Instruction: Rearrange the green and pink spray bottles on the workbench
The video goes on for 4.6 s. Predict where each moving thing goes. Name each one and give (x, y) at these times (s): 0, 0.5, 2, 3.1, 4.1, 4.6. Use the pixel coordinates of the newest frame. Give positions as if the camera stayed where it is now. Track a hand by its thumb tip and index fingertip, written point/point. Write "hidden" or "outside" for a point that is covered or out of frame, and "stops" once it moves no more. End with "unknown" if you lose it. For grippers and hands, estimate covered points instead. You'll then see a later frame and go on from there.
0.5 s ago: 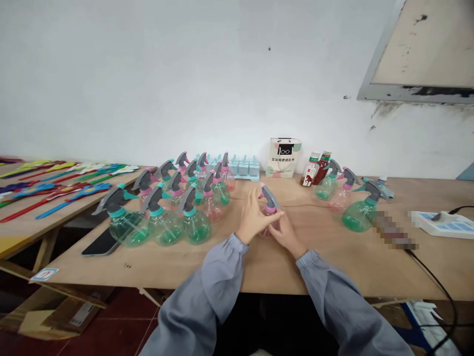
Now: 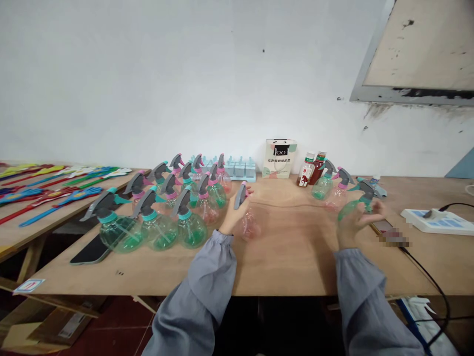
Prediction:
pink spray bottle: (247, 218) (244, 225) (247, 226) hidden (239, 179) (238, 176)
green spray bottle: (354, 210) hidden (283, 213) (284, 214) (282, 213) (272, 212)
left hand: (255, 194)/(251, 193) (244, 203)/(249, 195) (240, 205)/(239, 201) unknown

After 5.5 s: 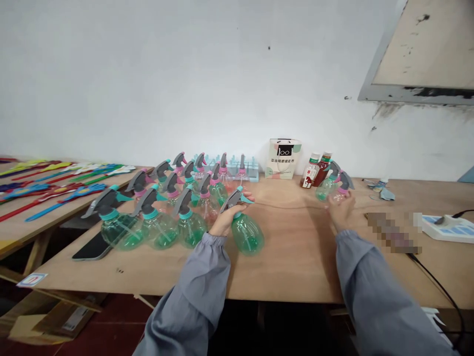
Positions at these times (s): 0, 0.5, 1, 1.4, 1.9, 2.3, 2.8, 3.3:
green spray bottle: (245, 227) (251, 236) (253, 239) (252, 235) (250, 234) (239, 221) (240, 216) (242, 192)
pink spray bottle: (340, 196) (290, 212) stops
left hand: (247, 204)/(251, 192) (245, 209)/(247, 208) (248, 215)/(251, 207) (245, 210)/(246, 205) (241, 210)/(243, 206) (246, 202)/(247, 197) (248, 217)/(235, 206) (250, 192)/(236, 186)
right hand: (326, 194)/(343, 191) (282, 217)/(292, 205) stops

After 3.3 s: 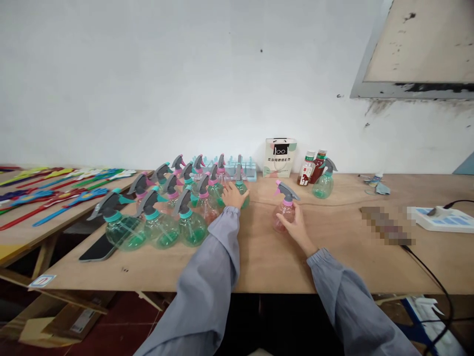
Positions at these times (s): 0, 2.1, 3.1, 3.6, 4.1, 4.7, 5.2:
pink spray bottle: (285, 210) (245, 219) (251, 239) (251, 238) (253, 235) (232, 205) (234, 205)
green spray bottle: (323, 182) (299, 204) (284, 216) stops
left hand: (247, 190)/(234, 185) (258, 203)/(259, 200) (246, 213)/(247, 210) (247, 213)/(251, 209) (246, 209)/(247, 210) (242, 193)/(238, 190) (244, 201)/(234, 197)
right hand: (278, 214)/(287, 202) (296, 204)/(301, 196) (282, 216)/(286, 207) (282, 216)/(286, 206) (282, 216)/(285, 206) (282, 216)/(285, 206) (280, 199)/(282, 186)

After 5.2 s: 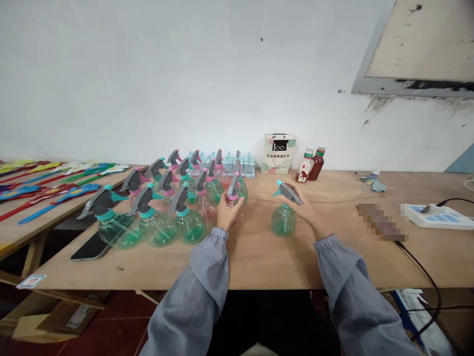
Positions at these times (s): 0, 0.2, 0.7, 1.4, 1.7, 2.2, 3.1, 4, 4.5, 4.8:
green spray bottle: (284, 214) (284, 213) (283, 212) (279, 214) (280, 217) (276, 213) (307, 205) (328, 200) (327, 180) (326, 179)
left hand: (243, 199)/(234, 195) (248, 205)/(234, 195) (248, 210)/(238, 196) (247, 210)/(239, 196) (247, 210)/(239, 196) (248, 211)/(239, 196) (247, 211)/(238, 197) (248, 211)/(239, 197) stops
right hand: (280, 197)/(283, 184) (277, 192)/(275, 182) (281, 194)/(277, 187) (285, 190)/(281, 182) (282, 192)/(278, 184) (281, 189)/(281, 185) (305, 186)/(305, 186) (320, 204)/(333, 197) (320, 183)/(332, 180) (330, 178)/(342, 177)

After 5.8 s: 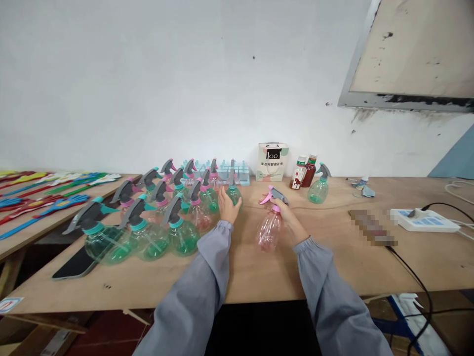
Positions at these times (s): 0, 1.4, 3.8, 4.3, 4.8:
green spray bottle: (233, 193) (238, 208) (240, 208) (239, 209) (249, 212)
pink spray bottle: (270, 225) (266, 228) (338, 208) (334, 203) (334, 199)
left hand: (240, 198)/(226, 186) (244, 217)/(233, 200) (244, 217)/(233, 201) (244, 217)/(233, 201) (251, 223)/(242, 204)
right hand: (268, 198)/(262, 194) (274, 206)/(273, 202) (328, 216)/(345, 207) (327, 209)/(336, 201) unknown

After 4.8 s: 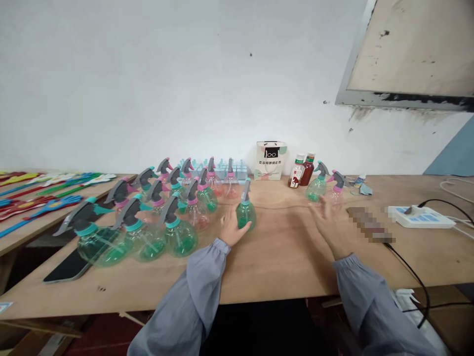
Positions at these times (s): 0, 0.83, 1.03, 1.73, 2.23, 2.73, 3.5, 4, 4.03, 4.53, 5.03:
pink spray bottle: (230, 183) (232, 180) (230, 182) (231, 211) stops
green spray bottle: (246, 211) (274, 226) (276, 225) (272, 226) (271, 229) (268, 230) (282, 233) (356, 220) (356, 220) (353, 213) (351, 213)
left hand: (248, 222)/(239, 203) (241, 183)/(227, 171) (238, 183)/(228, 174) (237, 220)/(227, 213) stops

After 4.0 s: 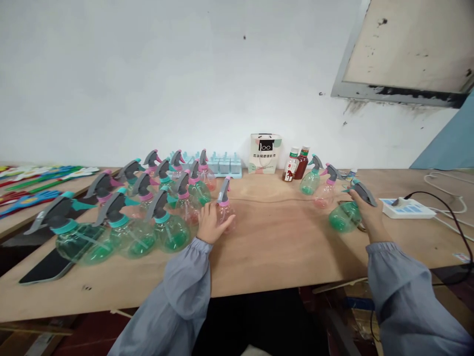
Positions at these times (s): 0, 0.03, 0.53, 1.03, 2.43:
pink spray bottle: (224, 207) (224, 207) (224, 206) (224, 207) (266, 215)
left hand: (231, 214)/(219, 204) (231, 214)/(219, 204) (231, 214)/(220, 204) (231, 214)/(220, 204) (181, 220)/(152, 212)
right hand: (350, 191)/(354, 192) (349, 191)/(354, 193) (346, 186)/(351, 185) (343, 186)/(348, 184) (261, 196)/(260, 186)

